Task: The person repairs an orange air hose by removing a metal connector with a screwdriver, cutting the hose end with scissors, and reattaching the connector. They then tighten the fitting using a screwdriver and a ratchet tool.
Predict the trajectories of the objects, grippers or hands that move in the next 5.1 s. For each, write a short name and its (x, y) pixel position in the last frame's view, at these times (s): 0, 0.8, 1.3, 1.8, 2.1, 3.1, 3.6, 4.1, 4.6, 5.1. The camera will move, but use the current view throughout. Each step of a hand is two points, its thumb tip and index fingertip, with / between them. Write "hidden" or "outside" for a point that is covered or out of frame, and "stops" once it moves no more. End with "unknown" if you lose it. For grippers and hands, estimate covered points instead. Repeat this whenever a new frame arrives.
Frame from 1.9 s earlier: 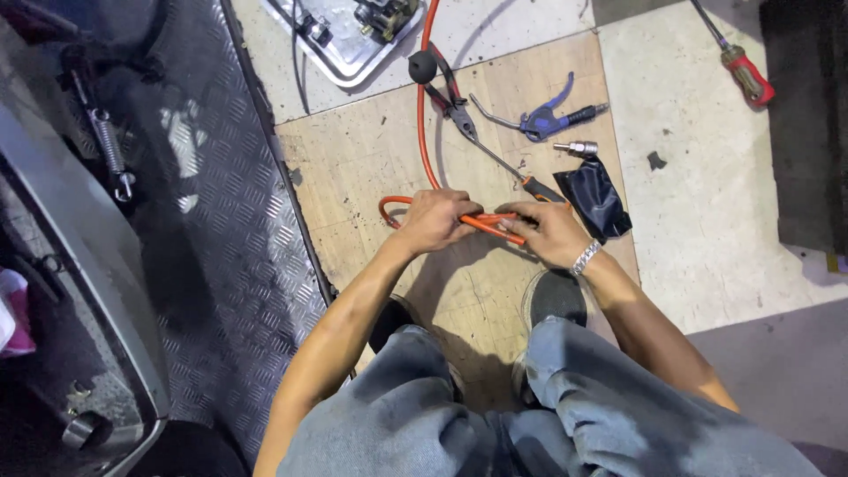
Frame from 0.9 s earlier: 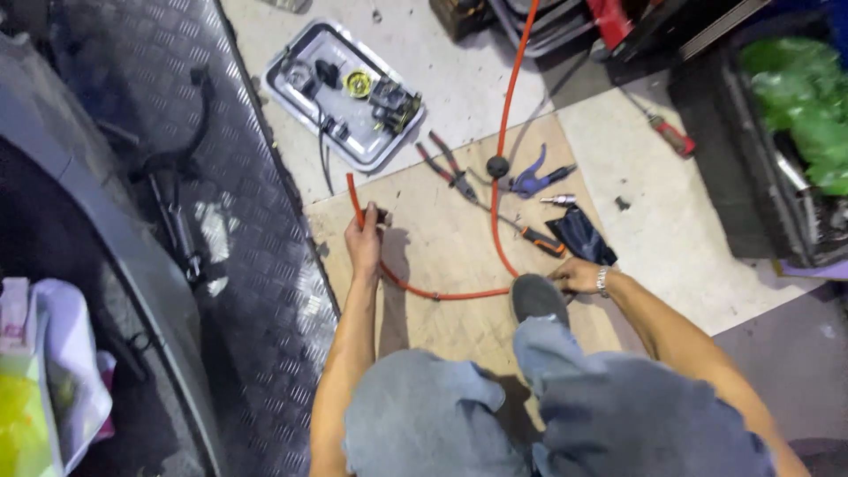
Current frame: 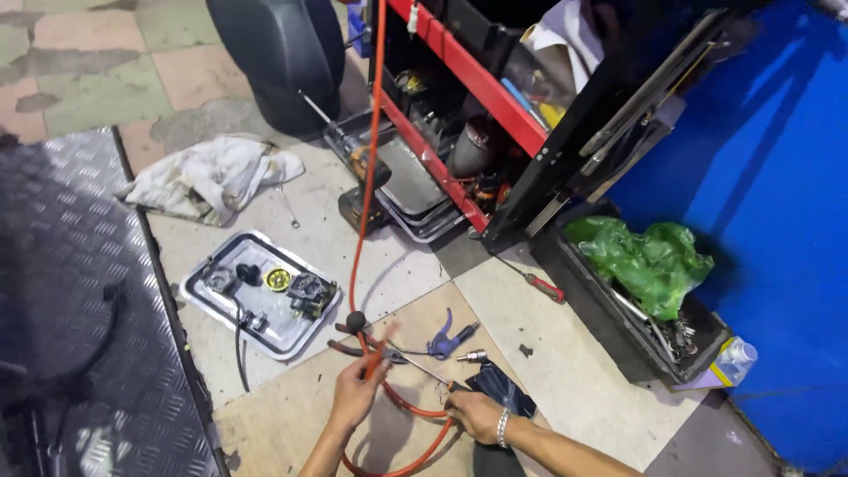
orange air hose: (427, 413) outside hidden hidden hidden (326, 452) (326, 461) (334, 458) (328, 475) (330, 472)
scissors with yellow and red handles: hidden hidden hidden hidden hidden (473, 429) (442, 446) (442, 451) stops
left hand: (389, 364)/(387, 357) outside unknown
right hand: (450, 410)/(455, 415) outside outside unknown

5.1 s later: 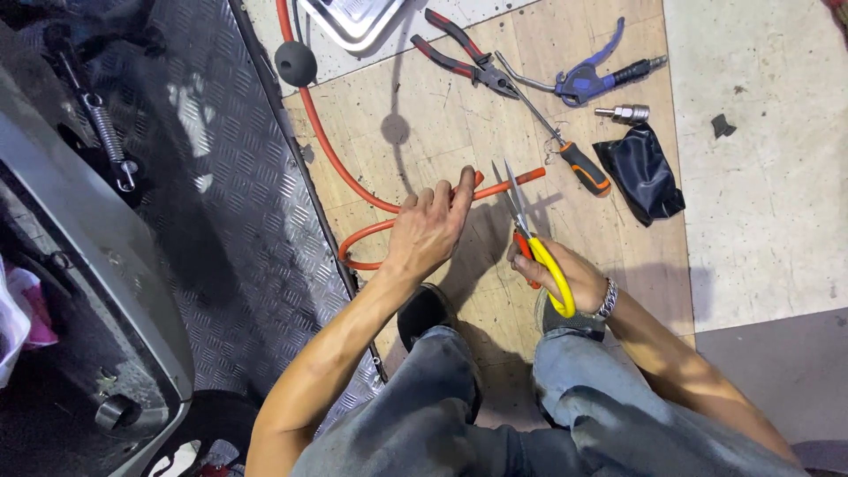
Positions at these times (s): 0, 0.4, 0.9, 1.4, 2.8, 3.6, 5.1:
orange air hose: (378, 203) (392, 204) (392, 204) (395, 212) (397, 205) (407, 213) (447, 296)
metal hose connector: (627, 113) (627, 113) (627, 113) (627, 113) (636, 106) (561, 233) (568, 381)
left hand: (451, 207)/(469, 171) (466, 218)/(486, 186) (465, 217)/(483, 183) (466, 224)/(485, 192) (460, 227)/(471, 205) (478, 252)/(490, 227) (511, 383)/(493, 374)
right hand: (512, 255)/(519, 271) (508, 255)/(524, 268) (514, 250)/(521, 268) (519, 240)/(530, 254) (634, 117)/(653, 105) (552, 247)/(553, 223) (552, 390)/(531, 370)

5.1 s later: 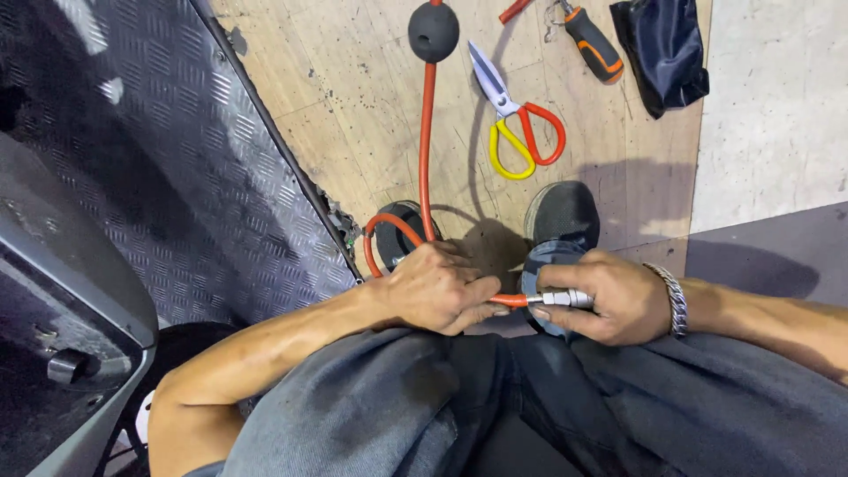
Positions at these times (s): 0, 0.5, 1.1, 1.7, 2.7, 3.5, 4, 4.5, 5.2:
orange air hose: (425, 212) (432, 212) (419, 190) (368, 187) (373, 172) (394, 181) (399, 182) (394, 175) (391, 239)
metal hose connector: (564, 298) (554, 292) (552, 262) (569, 217) (566, 291) (555, 279) (547, 297) (538, 305) (594, 241)
left hand: (502, 307)/(481, 296) (505, 305)/(483, 295) (506, 281)/(487, 266) (505, 231)/(500, 217) (516, 302)/(488, 293) (522, 294)/(494, 287) (517, 289)/(498, 288) (519, 302)/(494, 296) (398, 158)/(375, 165)
right hand: (545, 307)/(523, 287) (534, 304)/(523, 293) (522, 277)/(509, 272) (528, 220)/(531, 218) (536, 311)/(517, 285) (527, 308)/(543, 317) (538, 303)/(519, 273) (536, 304)/(519, 284) (557, 263)/(550, 239)

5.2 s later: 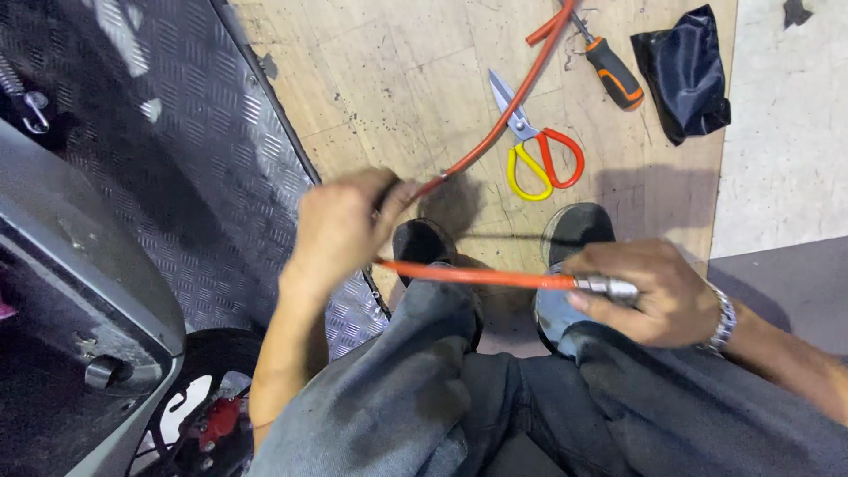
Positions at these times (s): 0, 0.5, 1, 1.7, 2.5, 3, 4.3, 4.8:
orange air hose: (411, 270) (421, 239) (424, 149) (414, 187) (405, 162) (391, 170) (384, 170) (374, 156)
metal hose connector: (606, 288) (626, 301) (636, 223) (629, 237) (568, 223) (534, 218) (523, 219) (520, 209)
small metal hose clamp: (444, 175) (444, 175) (361, 16) (390, 92) (409, 164) (510, 203) (508, 201) (503, 181)
left hand: (419, 194)/(398, 198) (460, 131)/(443, 97) (389, 68)/(377, 21) (377, 80)/(389, 82) (404, 155)/(407, 166) (505, 208)/(500, 185) (502, 210)/(489, 188) (613, 129)/(620, 76)
right hand: (571, 300)/(564, 276) (611, 315)/(600, 296) (625, 234)/(615, 224) (597, 246)/(597, 245) (541, 225)/(546, 213) (519, 222)/(515, 195) (513, 186)/(494, 197) (501, 195)/(501, 207)

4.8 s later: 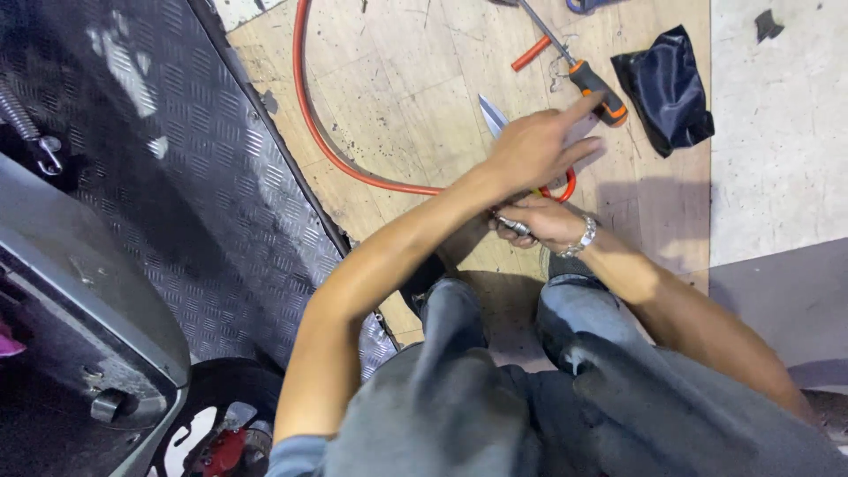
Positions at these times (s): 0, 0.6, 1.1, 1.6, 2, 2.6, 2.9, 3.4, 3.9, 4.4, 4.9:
orange air hose: (371, 180) (365, 163) (319, 164) (314, 164) (320, 166) (413, 180) (454, 139) (444, 107) (506, 118) (314, 173) (312, 172)
metal hose connector: (515, 227) (510, 195) (446, 203) (441, 205) (439, 209) (487, 217) (589, 174) (690, 156) (598, 180) (453, 217) (446, 217)
black and orange screwdriver: (576, 68) (407, 187) (346, 283) (351, 279) (361, 285) (408, 124) (438, 107) (444, 116) stops
red-handled screwdriver: hidden hidden hidden hidden hidden hidden hidden outside (648, 108) (302, 316) (310, 306)
small metal hose clamp: (497, 200) (492, 178) (428, 189) (421, 190) (419, 196) (471, 204) (571, 157) (673, 136) (577, 155) (431, 202) (424, 203)
left hand: (600, 147)/(603, 97) (397, 263)/(381, 228) (294, 315)/(299, 308) (296, 307)/(303, 301) (329, 325)/(325, 311) (381, 161)/(363, 134) (449, 101)/(446, 76) outside outside (262, 355)/(219, 369) (273, 346)/(230, 358)
right hand: (496, 213)/(497, 225) (493, 171)/(490, 189) (428, 172)/(427, 194) (421, 174)/(419, 198) (424, 178)/(423, 200) (474, 190)/(473, 209) (576, 144)/(567, 168) (681, 124)/(668, 156) (585, 144)/(563, 177) (434, 185)/(431, 211) (429, 186)/(421, 212)

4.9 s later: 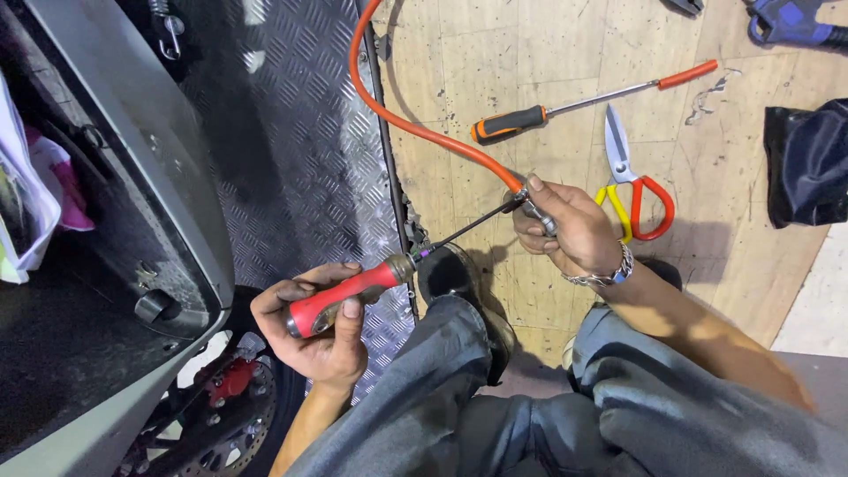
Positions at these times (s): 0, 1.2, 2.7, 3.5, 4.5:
orange air hose: (417, 130) (421, 133) (427, 149) stops
red-handled screwdriver: (398, 268) (422, 272) (429, 284) (444, 290) (452, 298)
small metal hose clamp: (522, 195) (523, 192) (528, 215) (533, 216) (543, 221)
left hand: (354, 299)/(307, 297) (401, 302)/(385, 291) (414, 318)/(417, 292) (412, 302)/(435, 290) (420, 309)/(443, 298)
right hand: (534, 178)/(515, 203) (531, 179)/(513, 185) (525, 198)/(514, 219) (535, 197)/(526, 224) (539, 200)/(536, 224)

